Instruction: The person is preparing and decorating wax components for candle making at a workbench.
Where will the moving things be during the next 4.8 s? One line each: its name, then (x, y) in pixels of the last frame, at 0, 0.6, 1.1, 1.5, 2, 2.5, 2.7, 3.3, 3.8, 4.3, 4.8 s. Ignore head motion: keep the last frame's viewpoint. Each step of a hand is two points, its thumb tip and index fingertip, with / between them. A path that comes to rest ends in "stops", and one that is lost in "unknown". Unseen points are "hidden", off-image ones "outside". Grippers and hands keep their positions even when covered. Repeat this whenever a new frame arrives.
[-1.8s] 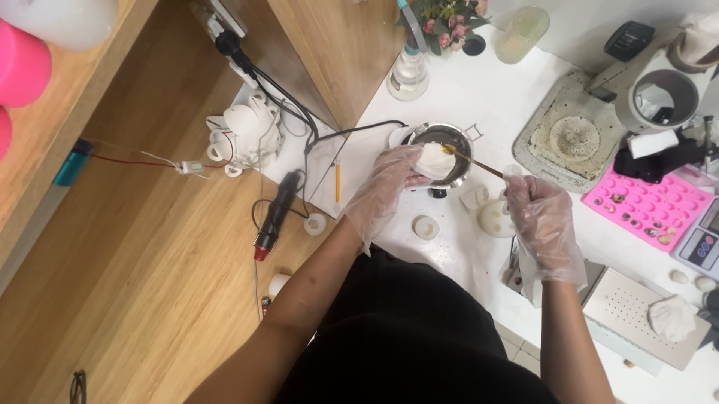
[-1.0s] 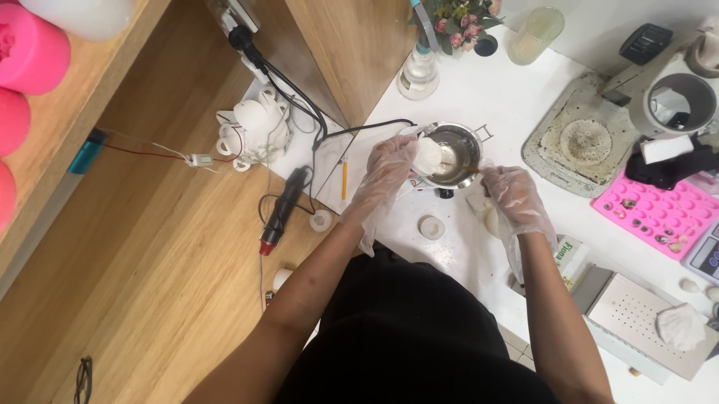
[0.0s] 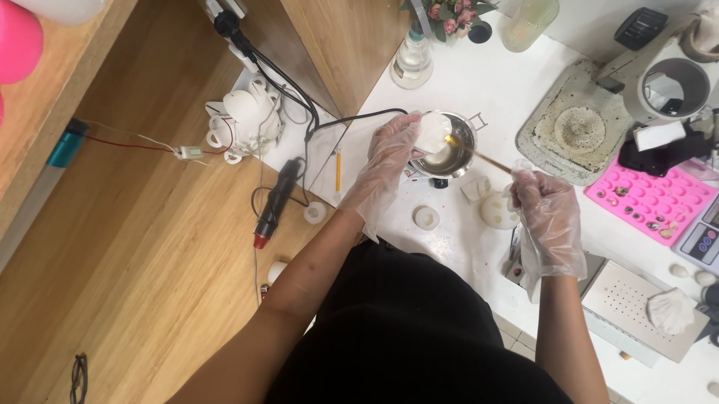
white shell-shaped wax piece: (433, 132) (431, 129) (429, 146) (445, 146) (419, 149) (416, 151) (432, 148) (434, 145) (425, 138) (435, 140) (424, 145)
long gold spoon: (481, 155) (467, 155) (487, 149) (471, 156) (473, 154) (474, 149) (466, 154) (485, 148) (464, 159) (476, 144) (464, 156)
left hand: (418, 123)/(422, 117) (410, 125)/(417, 116) (407, 133)/(416, 136) (425, 133)/(441, 136) (404, 141)/(409, 137) (401, 143)/(405, 143) (414, 135)/(416, 139) (416, 129)/(418, 132) (407, 132)/(414, 127) (417, 127)/(422, 130) (412, 133)/(419, 135)
right hand: (519, 170)/(510, 197) (481, 161)/(478, 176) (522, 168)/(511, 195) (500, 179)/(493, 205) (497, 166)/(489, 189) (496, 168)/(490, 189) (500, 172)/(493, 196) (510, 168)/(501, 191) (482, 165)/(475, 181) (499, 161)/(497, 191) (481, 158)/(477, 179)

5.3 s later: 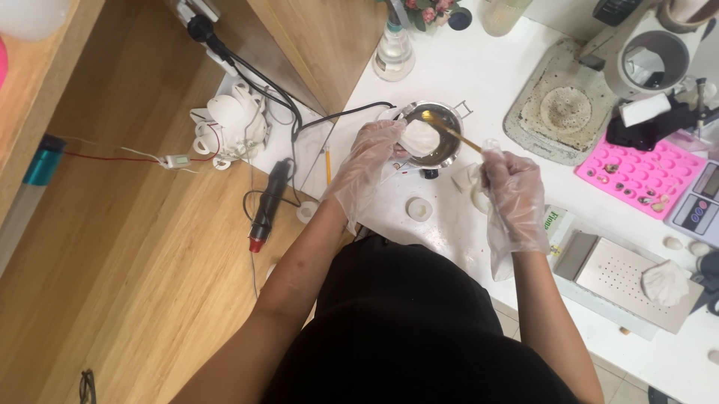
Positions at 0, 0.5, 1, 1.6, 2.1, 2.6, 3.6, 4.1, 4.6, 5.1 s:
white shell-shaped wax piece: (419, 138) (431, 138) (411, 131) (426, 120) (432, 124) (407, 130) (424, 122) (416, 121) (429, 128) (403, 130)
long gold spoon: (457, 136) (458, 141) (454, 147) (458, 137) (471, 137) (444, 155) (465, 148) (467, 140) (456, 141) (457, 144)
left hand: (403, 123)/(407, 130) (410, 122)/(410, 122) (395, 127)/(400, 122) (403, 121)/(410, 117) (410, 121)/(415, 122) (391, 129)/(391, 122) (405, 127)/(407, 118) (397, 125)/(399, 115) (405, 123)/(410, 122) (383, 125)/(388, 125)
right hand: (489, 152)/(482, 176) (485, 157)/(486, 191) (471, 148)/(472, 171) (489, 160)/(483, 188) (491, 160)/(488, 191) (460, 157)/(458, 177) (481, 155)/(477, 178) (485, 159)/(476, 176) (483, 164)/(478, 192) (481, 147)/(478, 168)

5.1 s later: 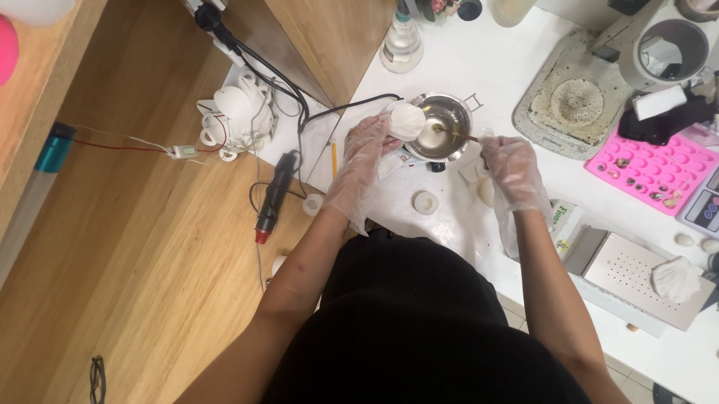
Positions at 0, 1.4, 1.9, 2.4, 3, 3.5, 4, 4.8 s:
white shell-shaped wax piece: (406, 121) (413, 125) (407, 125) (433, 111) (427, 109) (421, 112) (425, 120) (414, 118)
long gold spoon: (461, 135) (462, 141) (467, 132) (459, 145) (475, 141) (445, 149) (463, 136) (465, 140)
left hand: (385, 116)/(390, 116) (394, 120)/(399, 118) (389, 123)/(394, 120) (413, 119)/(414, 109) (409, 116)/(410, 106) (403, 120)/(406, 109) (406, 116)/(411, 116) (400, 115)/(400, 110)
right hand: (485, 137)/(481, 159) (481, 143)/(480, 169) (493, 149)/(488, 177) (493, 163)/(489, 194) (501, 163)/(495, 191) (469, 151)/(470, 176) (488, 157)/(492, 193) (484, 154)/(478, 174)

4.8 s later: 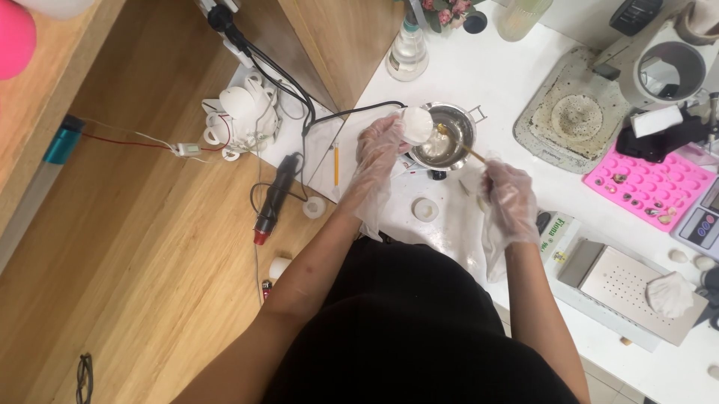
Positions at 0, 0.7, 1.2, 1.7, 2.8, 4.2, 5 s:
white shell-shaped wax piece: (416, 126) (426, 134) (417, 134) (427, 131) (436, 133) (436, 142) (414, 138)
left hand: (402, 123)/(402, 117) (409, 124)/(411, 128) (406, 130)/(403, 120) (410, 123)/(412, 123) (414, 125)/(420, 127) (419, 130)/(422, 130) (399, 129)/(399, 127)
right hand: (484, 163)/(478, 182) (491, 158)/(487, 186) (476, 160)/(472, 184) (493, 163)/(494, 198) (477, 173)/(475, 203) (496, 163)/(495, 196) (493, 152)/(491, 171)

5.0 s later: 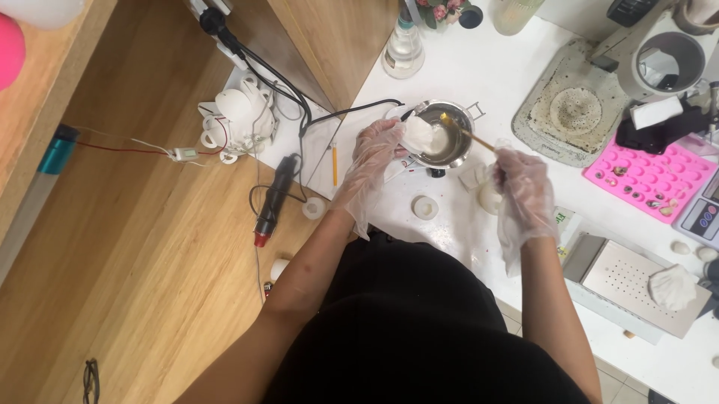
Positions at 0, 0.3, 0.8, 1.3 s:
white shell-shaped wax piece: (417, 135) (437, 135) (418, 132) (421, 125)
left hand: (401, 126)/(401, 124) (417, 123)/(420, 124) (403, 124)/(403, 119) (405, 125)/(404, 119)
right hand: (496, 150)/(494, 168) (490, 161)/(490, 191) (481, 154)/(480, 164) (499, 159)/(495, 187)

